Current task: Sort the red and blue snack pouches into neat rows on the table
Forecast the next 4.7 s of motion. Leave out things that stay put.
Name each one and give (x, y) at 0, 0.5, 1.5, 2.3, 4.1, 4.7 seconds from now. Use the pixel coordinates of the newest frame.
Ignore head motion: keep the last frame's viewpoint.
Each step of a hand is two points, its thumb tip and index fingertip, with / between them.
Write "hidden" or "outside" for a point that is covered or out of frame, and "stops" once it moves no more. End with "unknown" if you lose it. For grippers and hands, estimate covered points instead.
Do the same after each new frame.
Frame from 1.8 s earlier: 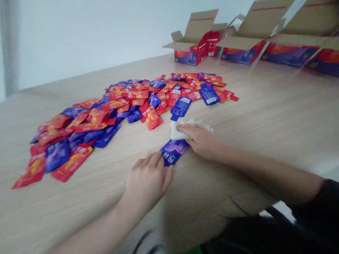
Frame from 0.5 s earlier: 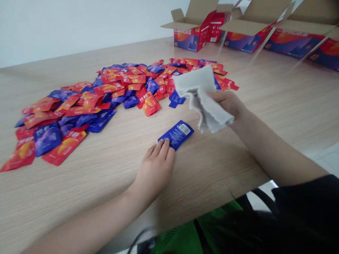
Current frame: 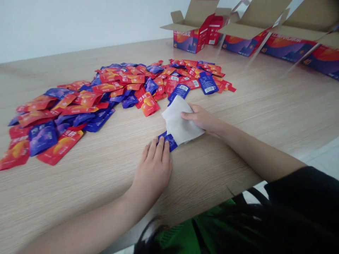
white wiping cloth: (182, 121) (177, 121) (172, 138) (201, 105) (206, 108) (207, 108)
blue snack pouch: (169, 140) (168, 139) (176, 121) (174, 92) (169, 97) (169, 97)
left hand: (168, 158)/(168, 143) (173, 168)/(167, 150) (171, 167)/(167, 153) (178, 118)/(174, 105) unknown
right hand: (182, 111)/(175, 106) (171, 141)/(165, 127) (175, 144)/(161, 132) (202, 114)/(191, 104) (207, 117)/(194, 106) (205, 116)/(196, 106)

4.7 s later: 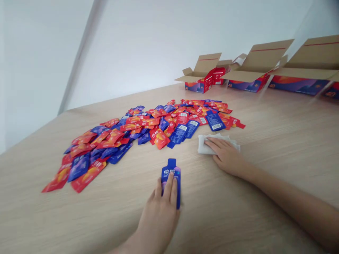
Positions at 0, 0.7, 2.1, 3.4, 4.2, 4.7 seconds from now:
white wiping cloth: (216, 145) (216, 144) (181, 175) (191, 165) (186, 177) (190, 173)
blue snack pouch: (171, 183) (186, 179) (173, 190) (180, 182) (177, 185) (176, 187)
left hand: (178, 204)/(180, 180) (180, 200)/(178, 200) (191, 236)/(187, 202) (185, 224)/(181, 195) (182, 222)/(179, 197) (182, 222)/(179, 197)
right hand: (215, 153)/(205, 142) (215, 152)/(206, 141) (174, 186)/(175, 167) (180, 183)/(173, 167) (180, 184)/(170, 170) (181, 180)/(173, 166)

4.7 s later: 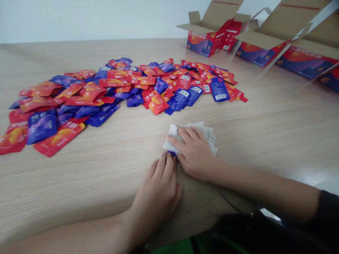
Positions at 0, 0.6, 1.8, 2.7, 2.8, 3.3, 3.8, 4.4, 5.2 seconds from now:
white wiping cloth: (189, 140) (194, 135) (198, 115) (186, 130) (183, 141) (187, 134) (190, 129) (226, 99) (218, 116)
blue snack pouch: (179, 100) (179, 100) (179, 100) (179, 100) (179, 100) (179, 100) (179, 100) (179, 100) (175, 87)
blue snack pouch: (173, 153) (178, 154) (188, 141) (177, 148) (175, 157) (177, 149) (179, 143) (189, 117) (188, 84)
left hand: (179, 182)/(175, 162) (178, 179)/(176, 162) (177, 160)/(180, 150) (182, 178)/(174, 157) (184, 179)/(174, 157) (186, 181)/(177, 154) (185, 178)/(178, 152) (204, 138)/(201, 122) (191, 100)/(192, 91)
right hand: (179, 146)/(170, 133) (182, 142)/(176, 129) (203, 121)/(196, 112) (177, 148)/(170, 132) (177, 149)/(169, 132) (178, 145)/(171, 129) (181, 141)/(173, 126) (224, 106)/(220, 93) (217, 125)/(213, 110)

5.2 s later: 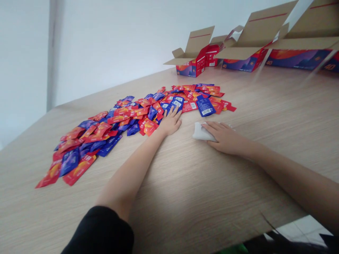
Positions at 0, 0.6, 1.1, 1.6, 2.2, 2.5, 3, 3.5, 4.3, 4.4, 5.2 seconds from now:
white wiping cloth: (208, 131) (207, 132) (208, 131) (207, 131) (208, 131) (206, 130) (204, 128) (203, 128) (206, 127) (200, 131) (178, 149)
blue snack pouch: (176, 107) (184, 123) stops
red snack pouch: (101, 129) (101, 133) (102, 137) (93, 121) (169, 172) (168, 161) (162, 156) (167, 155) (174, 160) (174, 160) (168, 161)
left hand: (181, 120)/(182, 111) (119, 116)/(109, 107) (107, 127)/(104, 129) (91, 143)/(91, 112) (167, 167)/(177, 157) (170, 179)/(157, 173) (169, 191)/(169, 169) (165, 196)/(173, 175) (163, 182)/(166, 165) (164, 182)/(167, 164) (165, 184)/(164, 165)
right hand: (207, 140)/(202, 125) (207, 140)/(202, 126) (206, 139)/(203, 125) (206, 139)/(203, 125) (207, 139)/(202, 124) (207, 137)/(202, 119) (209, 134)/(199, 125) (207, 135)/(199, 124) (210, 131)/(200, 121) (200, 133)/(188, 119) (175, 158)/(172, 141)

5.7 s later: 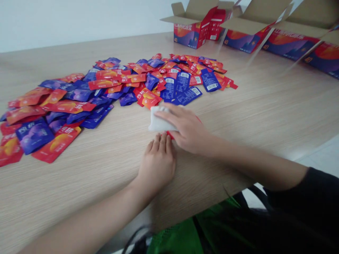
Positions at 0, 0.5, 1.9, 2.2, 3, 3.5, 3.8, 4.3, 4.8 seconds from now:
white wiping cloth: (165, 120) (185, 119) (180, 122) (176, 127) (171, 131) (195, 109) (170, 135) (200, 101) (195, 113)
red snack pouch: (170, 135) (182, 129) (179, 135) (176, 142) (190, 129) (186, 130) (193, 127) (187, 130) (186, 131)
left hand: (171, 155)/(169, 141) (168, 154)/(169, 137) (180, 155)/(175, 135) (179, 158)/(173, 139) (178, 158)/(174, 148) (177, 157)/(173, 140) (177, 157)/(174, 150) (175, 156)/(173, 139) (174, 157)/(173, 140)
right hand: (170, 129)/(157, 115) (182, 128)/(178, 114) (178, 131)/(173, 117) (174, 136)/(169, 122) (170, 141)/(161, 128) (197, 114)/(189, 106) (172, 141)/(161, 128) (201, 111)/(194, 98) (196, 119)/(191, 108)

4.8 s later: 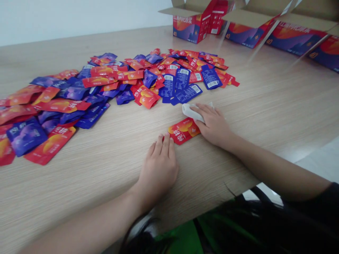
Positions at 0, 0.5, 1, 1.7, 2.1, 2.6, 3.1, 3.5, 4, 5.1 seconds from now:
white wiping cloth: (195, 112) (181, 123) (179, 118) (192, 111) (188, 116) (194, 112) (194, 113) (194, 110) (205, 106) (184, 113)
red snack pouch: (185, 131) (179, 139) (180, 136) (184, 130) (178, 139) (175, 131) (188, 134) (182, 134) stops
left hand: (173, 158)/(172, 140) (173, 157)/(172, 142) (175, 157)/(173, 141) (168, 136)/(164, 133) (173, 145)/(165, 141) (174, 149)/(174, 152) (181, 148)/(185, 127) (177, 153)/(171, 131) (175, 154)/(167, 143) (176, 160)/(172, 143)
right hand: (196, 118)/(190, 107) (180, 136)/(172, 121) (185, 130)/(172, 112) (191, 118)/(187, 107) (191, 121)/(184, 112) (197, 118)/(191, 108) (197, 121)/(192, 108) (198, 117)/(195, 100) (207, 104)/(198, 85) (187, 122)/(181, 110)

